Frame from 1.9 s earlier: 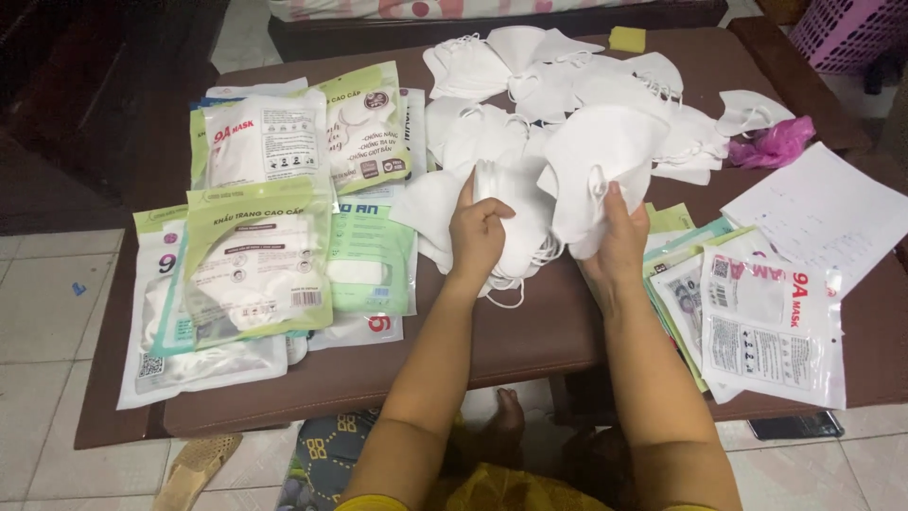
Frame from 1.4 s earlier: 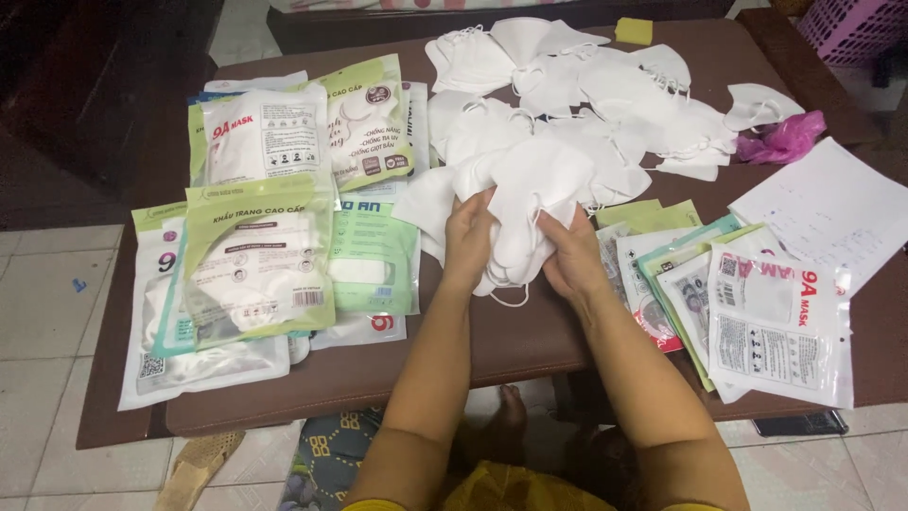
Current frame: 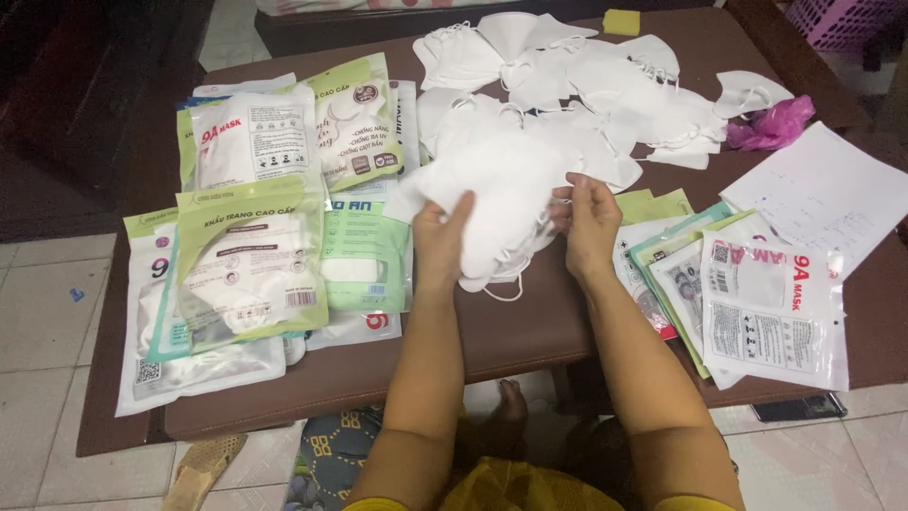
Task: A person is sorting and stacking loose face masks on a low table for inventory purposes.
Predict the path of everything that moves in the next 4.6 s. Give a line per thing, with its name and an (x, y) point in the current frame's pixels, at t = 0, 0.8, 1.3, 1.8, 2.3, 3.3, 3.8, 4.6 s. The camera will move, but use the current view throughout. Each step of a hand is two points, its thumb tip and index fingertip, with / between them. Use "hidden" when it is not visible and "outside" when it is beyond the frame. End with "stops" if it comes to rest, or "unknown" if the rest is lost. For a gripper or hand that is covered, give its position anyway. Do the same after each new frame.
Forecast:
stack of white face masks: (485, 202) (450, 183) (448, 184) (447, 183) (457, 187) (452, 181) (449, 181) (462, 192)
white folded face mask: hidden (511, 241) (517, 242) (525, 248) (516, 191) hidden hidden hidden
white folded face mask: hidden hidden hidden hidden hidden (500, 263) (502, 257) (544, 184)
left hand: (470, 194)/(465, 195) (422, 181)/(424, 170) (424, 184)/(424, 172) (421, 183)/(421, 175) (454, 192)/(449, 188) (422, 180)/(419, 171) (419, 183)/(415, 172) (469, 197)/(450, 179)
right hand: (584, 178)/(570, 177) (513, 230)/(535, 191) (541, 211)/(549, 195) (537, 218)/(538, 209) (559, 194)/(560, 187) (507, 236)/(519, 215) (510, 226)/(517, 206) (567, 184)/(564, 170)

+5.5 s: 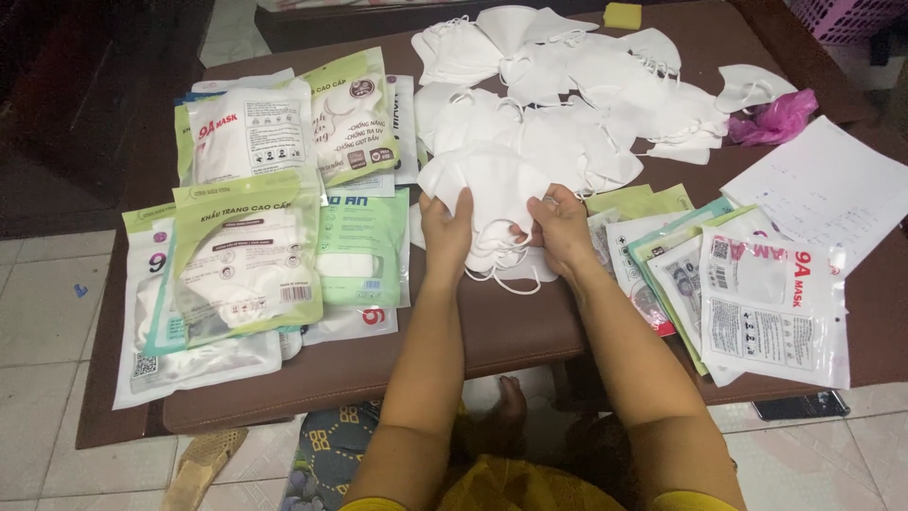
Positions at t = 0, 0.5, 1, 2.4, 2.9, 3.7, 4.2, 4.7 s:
stack of white face masks: (475, 196) (477, 200) (472, 194) (487, 198) (492, 194) (434, 169) (432, 170) (461, 187)
white folded face mask: (528, 265) (533, 260) (566, 196) (540, 163) (568, 160) hidden hidden hidden
white folded face mask: hidden hidden hidden hidden hidden (493, 230) (500, 232) (538, 182)
left hand: (467, 190)/(454, 177) (470, 192)/(444, 181) (458, 187)/(413, 174) (481, 186)/(470, 178) (486, 189)/(471, 184) (404, 175)/(423, 161) (407, 176)/(420, 166) (460, 188)/(434, 181)
right hand: (529, 199)/(530, 192) (531, 252)/(542, 220) (590, 193)/(591, 186) (557, 186)/(551, 182) (550, 197)/(561, 199) (498, 227)/(505, 195) (513, 212)/(535, 183) (573, 174)/(577, 174)

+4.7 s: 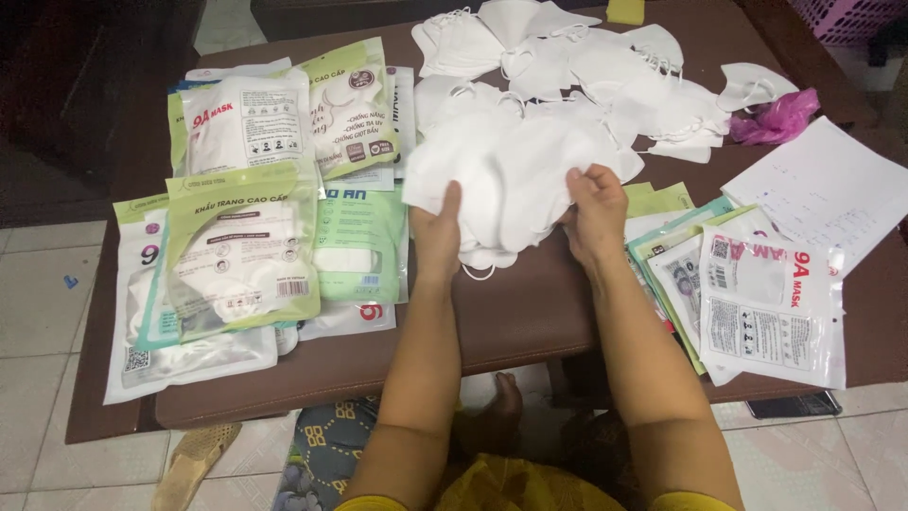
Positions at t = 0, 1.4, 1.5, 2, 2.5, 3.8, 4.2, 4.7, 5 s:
stack of white face masks: (461, 182) (452, 180) (463, 190) (484, 196) (483, 187) (487, 188) (443, 175) (431, 171) (463, 185)
white folded face mask: hidden (547, 166) (531, 169) (515, 182) (517, 192) hidden hidden hidden hidden
white folded face mask: hidden hidden hidden hidden hidden hidden (500, 218) (558, 155) (537, 168)
left hand: (460, 182)/(433, 175) (459, 181)/(426, 177) (473, 176)/(443, 172) (486, 179)/(467, 168) (476, 200)/(468, 190) (490, 187)/(465, 179) (433, 178)/(450, 166) (432, 172)/(418, 168) (478, 178)/(444, 174)
right hand: (575, 170)/(579, 170) (575, 171)/(583, 169) (561, 177)/(570, 165) (533, 195)/(535, 191) (554, 180)/(558, 176) (533, 184)/(523, 171) (502, 216)/(521, 189) (587, 168)/(597, 165) (569, 173)/(576, 173)

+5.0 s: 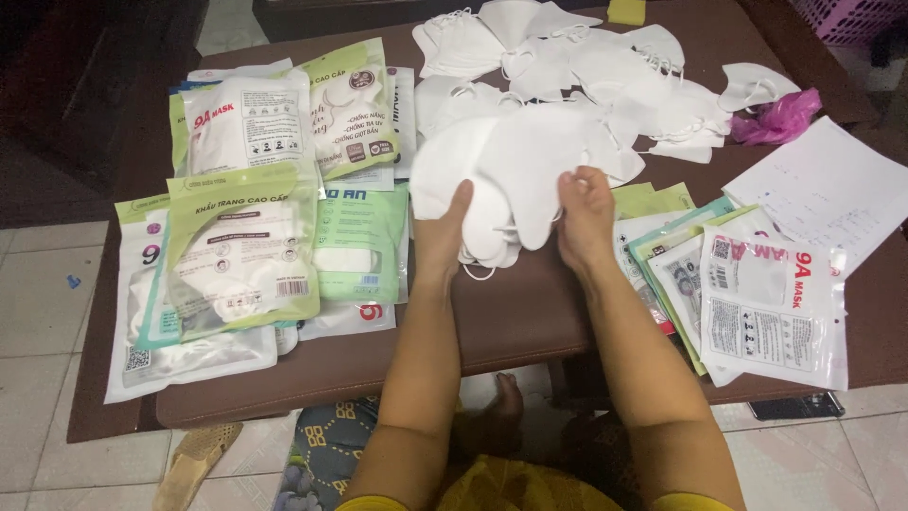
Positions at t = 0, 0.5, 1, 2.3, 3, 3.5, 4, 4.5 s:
stack of white face masks: (463, 187) (484, 195) (429, 171) (440, 175) (447, 198) (506, 198) (512, 185) (523, 193)
white folded face mask: (536, 170) (501, 190) hidden hidden hidden hidden hidden hidden
left hand: (478, 180)/(443, 176) (508, 202)/(472, 178) (406, 175)/(423, 163) (443, 171)/(417, 161) (476, 175)/(413, 187) (473, 166)/(429, 147) (510, 216)/(471, 172) (527, 236)/(485, 161)
right hand: (568, 175)/(575, 175) (541, 185)/(542, 191) (510, 206)/(527, 189) (536, 183)/(540, 176) (508, 183)/(523, 149) (544, 183)/(542, 171) (525, 237)/(537, 179) (533, 244)/(543, 182)

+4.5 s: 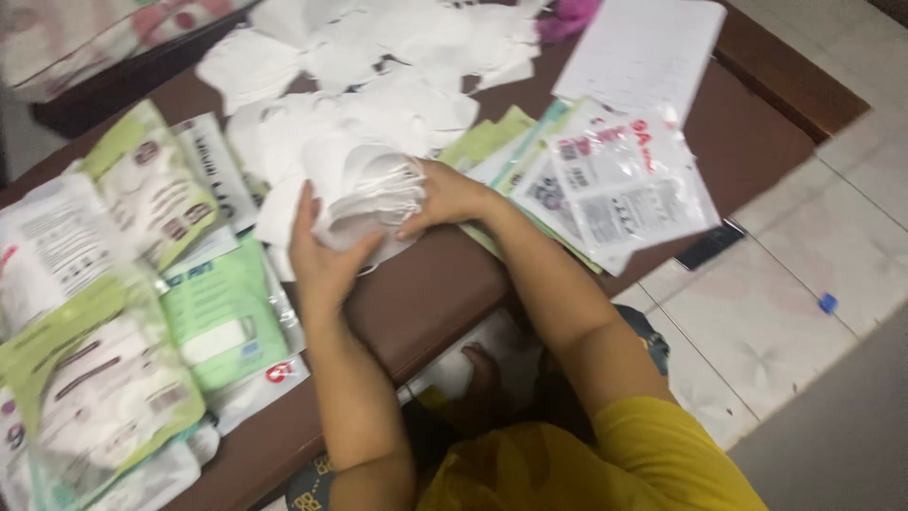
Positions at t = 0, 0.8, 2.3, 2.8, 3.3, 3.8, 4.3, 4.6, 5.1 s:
stack of white face masks: (362, 196) (370, 191) (329, 173) stops
left hand: (385, 234)/(306, 184) (391, 220)/(301, 176) (302, 172)/(327, 150) (312, 168)/(340, 146) (307, 165)/(340, 146) (305, 168)/(336, 151) (313, 170)/(346, 155) stops
right hand: (398, 237)/(380, 173) (398, 223)/(385, 190) (383, 177)/(376, 123) (384, 191)/(382, 157) (391, 173)/(400, 110) (378, 171)/(377, 146) (382, 174)/(378, 156) (382, 197)/(378, 155) (383, 190)/(379, 169)

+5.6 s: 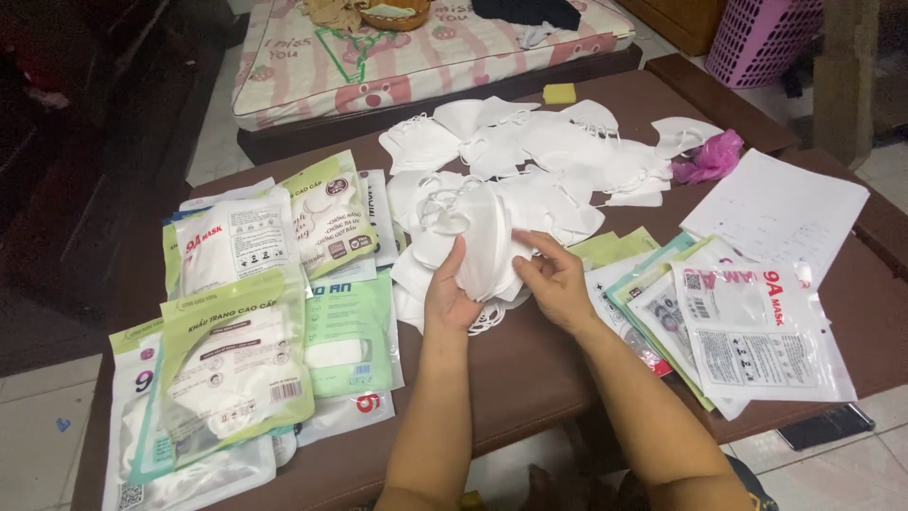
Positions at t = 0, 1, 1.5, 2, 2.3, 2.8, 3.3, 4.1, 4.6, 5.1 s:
stack of white face masks: (468, 237) (469, 239) (470, 239) (469, 240) (469, 240) (470, 241) (468, 239) (506, 235) (546, 205) (502, 250)
left hand: (467, 234)/(488, 227) (467, 237)/(487, 229) (466, 238)/(487, 232) (466, 236)/(487, 232) (468, 237)/(489, 232) (467, 234)/(486, 230) (467, 237)/(482, 231) (510, 263)/(471, 241) (483, 248)/(440, 227) (517, 278)/(485, 264)
right hand: (519, 260)/(519, 232) (514, 262)/(516, 241) (515, 258)/(516, 238) (514, 261)/(525, 229) (516, 262)/(518, 240) (514, 262)/(532, 219) (515, 261)/(516, 229) (522, 250)/(539, 228) (556, 226)/(578, 206) (512, 276)/(523, 238)

